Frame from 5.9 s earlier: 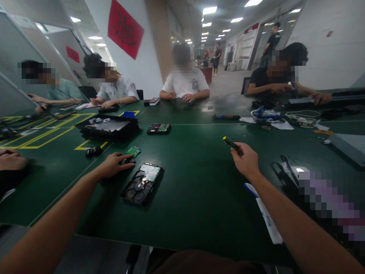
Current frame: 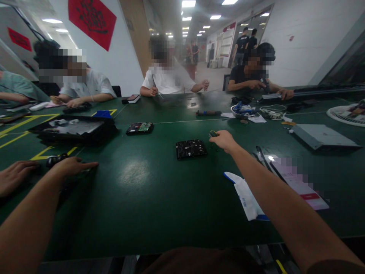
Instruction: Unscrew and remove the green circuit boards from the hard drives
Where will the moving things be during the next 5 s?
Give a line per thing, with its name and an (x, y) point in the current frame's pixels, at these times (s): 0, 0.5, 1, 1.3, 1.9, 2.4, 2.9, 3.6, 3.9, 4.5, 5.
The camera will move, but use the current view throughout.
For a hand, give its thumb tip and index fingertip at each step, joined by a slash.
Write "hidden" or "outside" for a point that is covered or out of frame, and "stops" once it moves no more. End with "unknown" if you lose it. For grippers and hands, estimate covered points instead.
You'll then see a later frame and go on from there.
black and yellow screwdriver: (214, 134) (217, 133) (218, 139) (218, 144) (218, 146) (213, 146) (212, 146) (208, 150) (223, 144) (227, 166) (227, 169)
green circuit board: hidden hidden (204, 139) (203, 142) (205, 146) (200, 149) stops
left hand: (97, 162)/(80, 162) (98, 162)/(80, 162) (120, 152)/(104, 146) (190, 166)/(180, 147) (200, 174)/(194, 153) (193, 166)/(192, 157) (192, 164)/(194, 152) (194, 167)/(197, 154) (195, 166)/(196, 152) (208, 162)/(205, 151) (206, 162)/(203, 151)
right hand: (210, 140)/(212, 139) (214, 137)/(216, 137) (209, 138)/(210, 137) (208, 141)/(210, 138) (210, 144)/(210, 138) (205, 147)/(206, 142) (207, 147)/(208, 146) (203, 152)/(204, 151) (217, 136)/(217, 133) (221, 146)/(219, 146) (216, 148)/(215, 148)

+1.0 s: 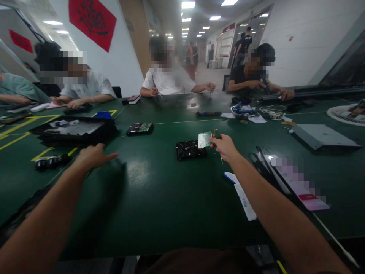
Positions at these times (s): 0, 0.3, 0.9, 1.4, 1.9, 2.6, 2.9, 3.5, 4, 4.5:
black and yellow screwdriver: (218, 139) (218, 145) (218, 146) (213, 147) (212, 147) (209, 150) (223, 145) (227, 167) stops
green circuit board: (204, 140) (203, 143) (205, 147) (200, 150) stops
left hand: (121, 153)/(105, 147) (190, 167)/(180, 147) (200, 175)/(194, 153) (194, 167)/(192, 158) (193, 165)/(194, 153) (194, 168)/(197, 155) (195, 167)/(197, 153) (208, 162)/(205, 151) stops
right hand: (209, 139)/(210, 138) (209, 142)/(210, 138) (210, 145)/(210, 138) (205, 148)/(206, 143) (207, 148)/(208, 147) (203, 153)/(204, 151) (217, 136)/(217, 134) (221, 147)/(219, 146) (216, 148)/(215, 149) (215, 148)/(215, 147)

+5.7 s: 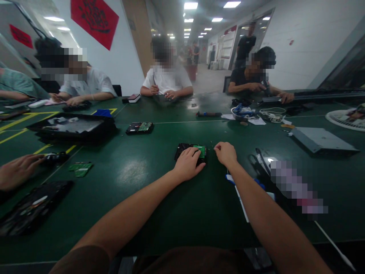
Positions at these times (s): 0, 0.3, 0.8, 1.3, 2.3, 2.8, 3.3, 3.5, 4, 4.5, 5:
black and yellow screwdriver: (227, 170) (227, 169) (225, 168) (226, 167) (227, 167) (225, 161) (224, 157) (224, 157) (222, 157) (225, 148) (220, 153)
black hard drive: (192, 152) (191, 152) (191, 153) (191, 152) (192, 153) (192, 153) (193, 154) (193, 154) (188, 147) (184, 150) (180, 151)
green circuit board: (200, 151) (200, 151) (200, 151) (200, 151) (199, 152) (199, 152) (198, 153) (198, 153) (197, 147) (185, 155) (178, 156)
right hand: (216, 147)/(215, 149) (217, 145)/(217, 146) (215, 144)/(214, 145) (208, 147)/(207, 148) (219, 144)/(216, 144) (216, 139)/(217, 141) (214, 140)/(216, 140) (214, 141)/(215, 139) (214, 138)/(215, 138) (217, 125)/(219, 127) (204, 130)/(207, 130)

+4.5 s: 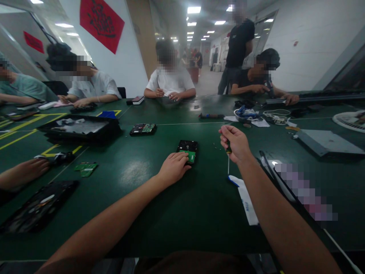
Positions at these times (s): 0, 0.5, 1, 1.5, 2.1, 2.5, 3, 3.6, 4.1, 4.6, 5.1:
black and yellow screwdriver: (229, 151) (224, 156) (223, 164) (224, 166) (224, 166) (224, 168) (223, 169) (219, 168) (217, 167) (216, 165) (215, 162)
black hard drive: (187, 151) (183, 153) (189, 153) (190, 153) (190, 153) (193, 155) stops
green circuit board: (189, 157) (181, 157) (182, 156) (184, 154) (183, 155) (186, 158) (190, 158) stops
left hand: (191, 165)/(191, 160) (188, 163)/(181, 151) (185, 165)/(187, 151) (184, 160)/(186, 152) (185, 161)/(183, 148) (188, 168)/(187, 152) (188, 166)/(191, 155) stops
right hand: (221, 127)/(223, 130) (208, 132)/(211, 132) (202, 141)/(202, 141) (203, 143)/(205, 143) (203, 145)/(204, 145) (202, 147)/(203, 148) (203, 148)/(203, 148) (193, 149)/(193, 151) stops

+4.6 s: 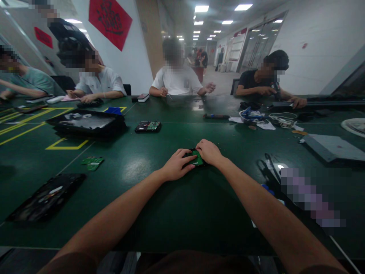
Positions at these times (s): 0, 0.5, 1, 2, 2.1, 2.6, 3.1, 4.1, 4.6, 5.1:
black and yellow screwdriver: (220, 165) (220, 163) (219, 160) (212, 135) (211, 135) (200, 139) (183, 149) stops
left hand: (194, 166)/(199, 156) (194, 166)/(198, 155) (194, 167)/(194, 148) (201, 168)/(196, 146) (202, 166)/(193, 146) (199, 145)/(197, 134) (188, 143)/(188, 146) (184, 140)/(187, 144) (183, 142)/(185, 146) (185, 144)/(186, 148)
right hand: (198, 148)/(196, 150) (200, 149)/(197, 151) (209, 142)/(206, 137) (206, 136)/(210, 126) (205, 135)/(210, 127) (196, 139)/(198, 131) (209, 150)/(215, 146) (199, 160)/(202, 155) (201, 162)/(200, 154) (199, 161)/(199, 154)

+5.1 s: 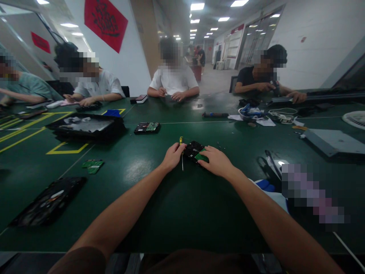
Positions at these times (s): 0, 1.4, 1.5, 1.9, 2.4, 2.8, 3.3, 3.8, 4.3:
black and yellow screwdriver: (182, 150) (181, 149) (181, 149) (186, 131) (186, 136) (188, 137) (188, 136) (188, 137) (191, 138)
left hand: (184, 144)/(186, 148) (184, 144)/(186, 147) (183, 143)/(185, 147) (191, 130)/(187, 124) (190, 140)/(190, 123) (192, 142)/(193, 125) (193, 142)/(193, 125) (193, 142)/(194, 125) (199, 138)/(200, 133)

